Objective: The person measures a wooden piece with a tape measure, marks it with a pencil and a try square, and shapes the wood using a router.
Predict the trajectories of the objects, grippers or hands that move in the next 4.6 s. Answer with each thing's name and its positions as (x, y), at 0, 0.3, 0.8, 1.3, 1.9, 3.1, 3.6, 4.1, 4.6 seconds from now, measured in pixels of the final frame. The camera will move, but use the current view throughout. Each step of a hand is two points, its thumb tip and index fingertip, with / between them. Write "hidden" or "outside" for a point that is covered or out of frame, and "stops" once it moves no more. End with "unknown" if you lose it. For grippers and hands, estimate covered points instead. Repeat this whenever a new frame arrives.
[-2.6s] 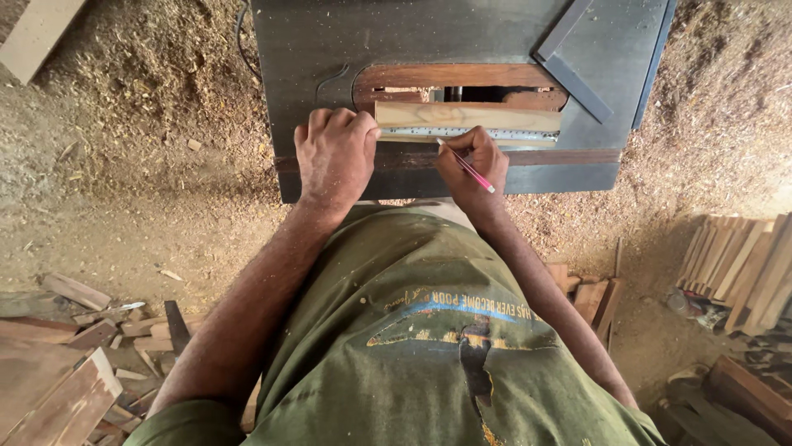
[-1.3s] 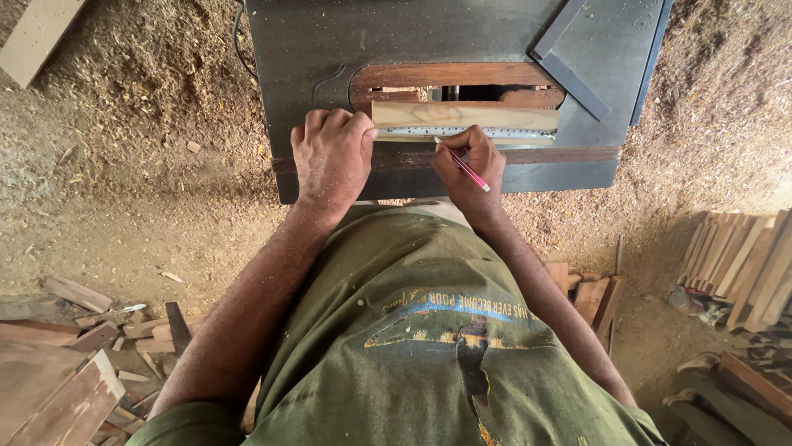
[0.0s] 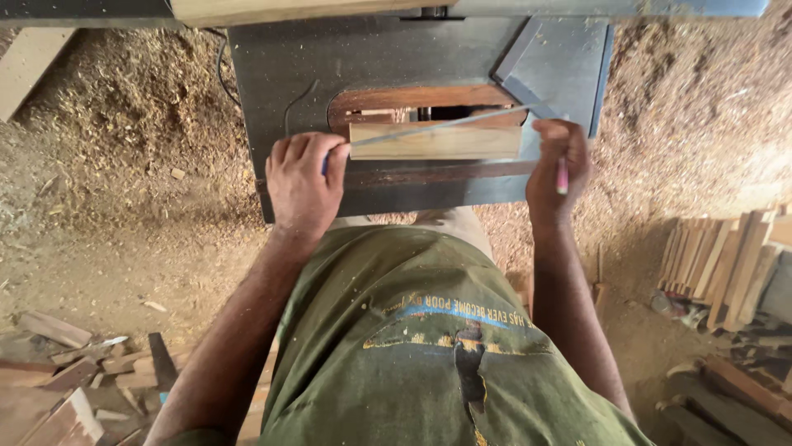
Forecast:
short light wooden block: (434, 141) (433, 141) (465, 102) (470, 116) (523, 137) (503, 136) (509, 135) stops
pink pencil: (562, 173) (479, 157) (517, 172) (529, 121) (638, 182) (562, 146) (570, 153) (560, 131) (575, 142)
dark metal try square: (512, 84) (512, 84) (512, 84) (512, 84) (659, 111) (544, 135) stops
left hand: (342, 144)/(332, 142) (339, 157)/(310, 139) (498, 118)/(437, 106) (465, 140)/(478, 88) (538, 144)/(531, 94) (513, 119)/(492, 102) stops
right hand: (548, 133)/(540, 124) (460, 165)/(475, 120) (496, 167)/(521, 136) (519, 114)/(531, 104) (627, 153)/(630, 145) (549, 137)/(551, 131) (553, 143)/(556, 141) (548, 127)/(552, 122) (556, 130)/(558, 128)

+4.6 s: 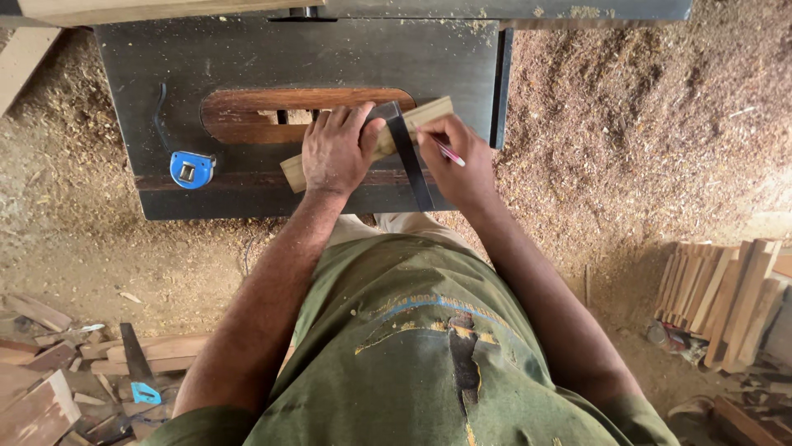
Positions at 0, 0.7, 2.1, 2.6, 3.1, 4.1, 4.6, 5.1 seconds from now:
short light wooden block: (381, 139) (382, 139) (378, 142) (380, 143) (380, 140) (375, 145) (376, 106) (386, 136)
pink pencil: (444, 150) (461, 174) (425, 158) (420, 158) (423, 159) (468, 183) (507, 194) (481, 203)
dark metal try square: (403, 141) (405, 143) (394, 143) (394, 144) (394, 141) (450, 150) (512, 157) (480, 166)
left hand: (380, 122)/(367, 105) (381, 122)/(369, 104) (382, 121)/(360, 112) (386, 123)/(361, 113) (386, 122)/(361, 113) (399, 166)/(370, 127) (384, 153)/(366, 110) (402, 172)/(382, 141)
right hand: (421, 137)/(426, 135) (439, 151)/(441, 146) (413, 151)/(416, 141) (407, 154)/(412, 144) (411, 151)/(414, 143) (451, 173)/(447, 180) (495, 177)/(489, 184) (465, 183)/(459, 187)

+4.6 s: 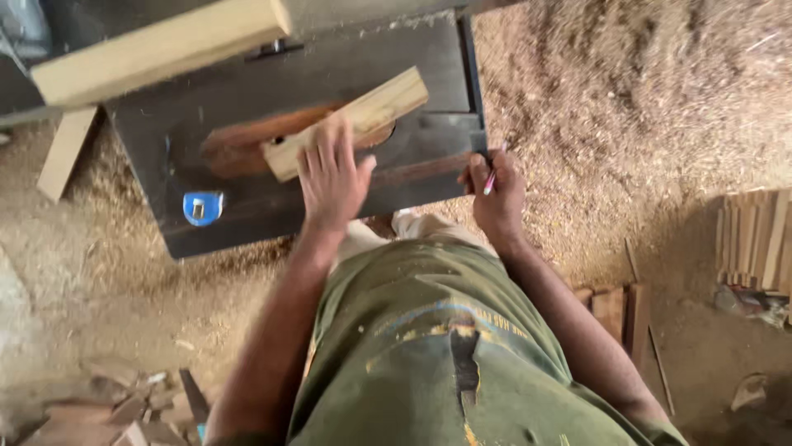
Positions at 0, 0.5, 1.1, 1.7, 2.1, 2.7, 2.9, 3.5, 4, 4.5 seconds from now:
short light wooden block: (351, 121) (365, 146) (372, 146) (372, 149) stops
pink pencil: (493, 175) (470, 189) (444, 194) (439, 175) (435, 171) (426, 172) (412, 147) (421, 154) (445, 170) (430, 179)
dark metal try square: (475, 134) (449, 150) (396, 150) (395, 152) (393, 150) (394, 151) (392, 151) (392, 148) (384, 152) (386, 154)
left hand: (370, 164)/(342, 126) (389, 176)/(362, 151) (376, 123)/(364, 107) (380, 126)/(364, 112) (380, 125)/(362, 112) (381, 126)/(363, 114) (379, 126)/(362, 113) (379, 127)/(364, 113) (372, 127)/(356, 116) (368, 130)/(357, 112)
right hand: (477, 161)/(473, 170) (449, 173)/(445, 179) (434, 191)/(438, 169) (432, 170)/(435, 169) (427, 169)/(432, 167) (418, 170)/(422, 164) (405, 148)/(408, 138) (414, 151)/(415, 150) (438, 165)/(442, 168) (426, 172)/(428, 172)

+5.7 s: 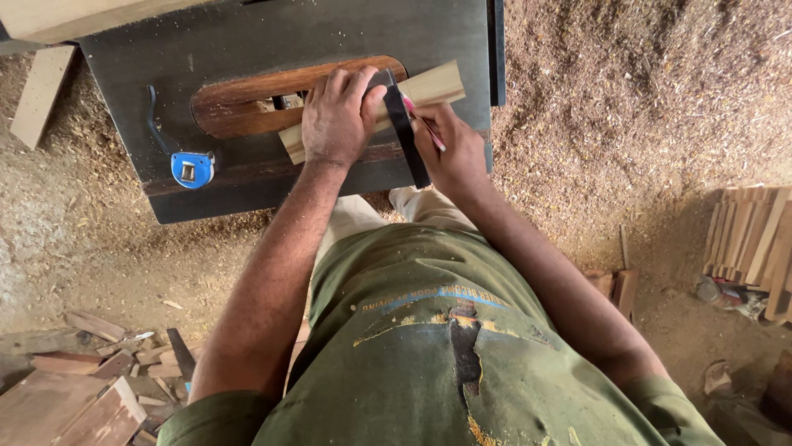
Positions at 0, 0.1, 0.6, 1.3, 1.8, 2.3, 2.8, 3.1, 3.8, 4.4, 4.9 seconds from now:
short light wooden block: (377, 114) (378, 113) (381, 115) (376, 110) (388, 122) (397, 119) (398, 121) (397, 120) (395, 123) (397, 124) (389, 124)
pink pencil: (424, 124) (419, 112) (445, 148) (532, 162) (455, 174) (482, 168) (466, 165) (461, 162) (453, 159) (458, 155) (492, 157)
dark metal try square: (398, 116) (398, 116) (398, 116) (523, 100) (427, 137) (419, 124) (420, 126) (419, 125) (418, 125) (416, 125) (406, 135)
left hand: (384, 90)/(370, 69) (382, 89)/(369, 69) (382, 92)/(370, 72) (378, 138)/(359, 92) (421, 141)/(404, 106) (410, 98)/(395, 78) (411, 96)/(394, 81) (411, 97)/(392, 81) (412, 99)/(394, 82) (410, 98)/(395, 80) (406, 108)/(393, 97)
right hand: (417, 125)/(422, 115) (414, 117)/(418, 106) (437, 143)/(443, 140) (517, 139)/(504, 147) (442, 170)/(436, 171) (477, 163)/(470, 149) (465, 161)/(463, 156) (460, 161)/(458, 153) (454, 163)/(455, 150) (456, 147)/(455, 145) (471, 159)/(470, 146)

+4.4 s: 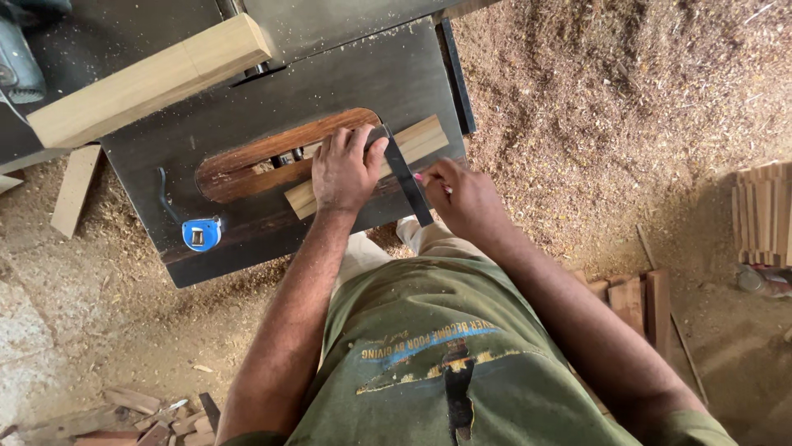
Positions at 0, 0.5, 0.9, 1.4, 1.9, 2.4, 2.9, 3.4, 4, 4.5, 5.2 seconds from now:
short light wooden block: (376, 165) (367, 165) (369, 164) (359, 123) (324, 128) (331, 121) (335, 141) (319, 128) stops
pink pencil: (433, 183) (468, 180) (499, 180) (478, 173) (439, 183) (453, 190) (377, 190) (420, 202) (404, 202) (395, 196) (394, 194)
dark metal try square: (397, 162) (389, 174) (468, 156) (436, 160) (413, 152) stops
left hand: (383, 140)/(368, 127) (379, 149)/(367, 142) (386, 187)/(355, 145) (349, 163)/(334, 114) (352, 144)/(330, 102) (343, 136)/(321, 102) (338, 132)/(316, 115) (332, 145)/(327, 111) (352, 148)/(324, 113) (360, 140)/(332, 109) (357, 143)/(329, 112)
right hand: (430, 176)/(430, 175) (449, 185)/(447, 173) (468, 183)/(473, 183) (430, 197)/(448, 171) (393, 191)/(421, 173) (403, 186)/(438, 168) (338, 208)/(361, 177) (385, 207)/(400, 192) (370, 211)/(385, 196) (366, 213)/(376, 199) (367, 209)/(375, 192)

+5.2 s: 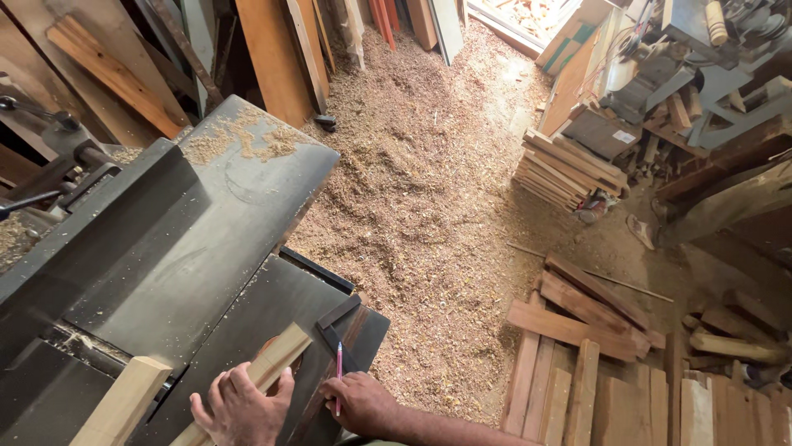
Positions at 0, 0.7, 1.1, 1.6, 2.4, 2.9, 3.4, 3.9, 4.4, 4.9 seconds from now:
short light wooden block: (245, 387) (218, 405) (213, 407) (215, 408) (226, 406) (223, 406) (203, 420) (202, 411) stops
pink pencil: (339, 378) (341, 372) (341, 371) (338, 373) (347, 334) (308, 303) (340, 332) (341, 383) stops
left hand: (283, 369)/(246, 367) (284, 367)/(247, 364) (282, 368)/(245, 366) (279, 368)/(243, 367) (284, 369)/(245, 366) (285, 367)/(243, 363) (279, 389)/(234, 377) outside stops
right hand: (329, 409)/(325, 390) (332, 406)/(329, 392) (327, 402)/(323, 388) (325, 403)/(321, 390) (325, 367)/(324, 352) (306, 346)/(292, 319) (323, 360)/(318, 342) (331, 419)/(322, 395) (331, 418)/(331, 401) (329, 419)/(330, 404)

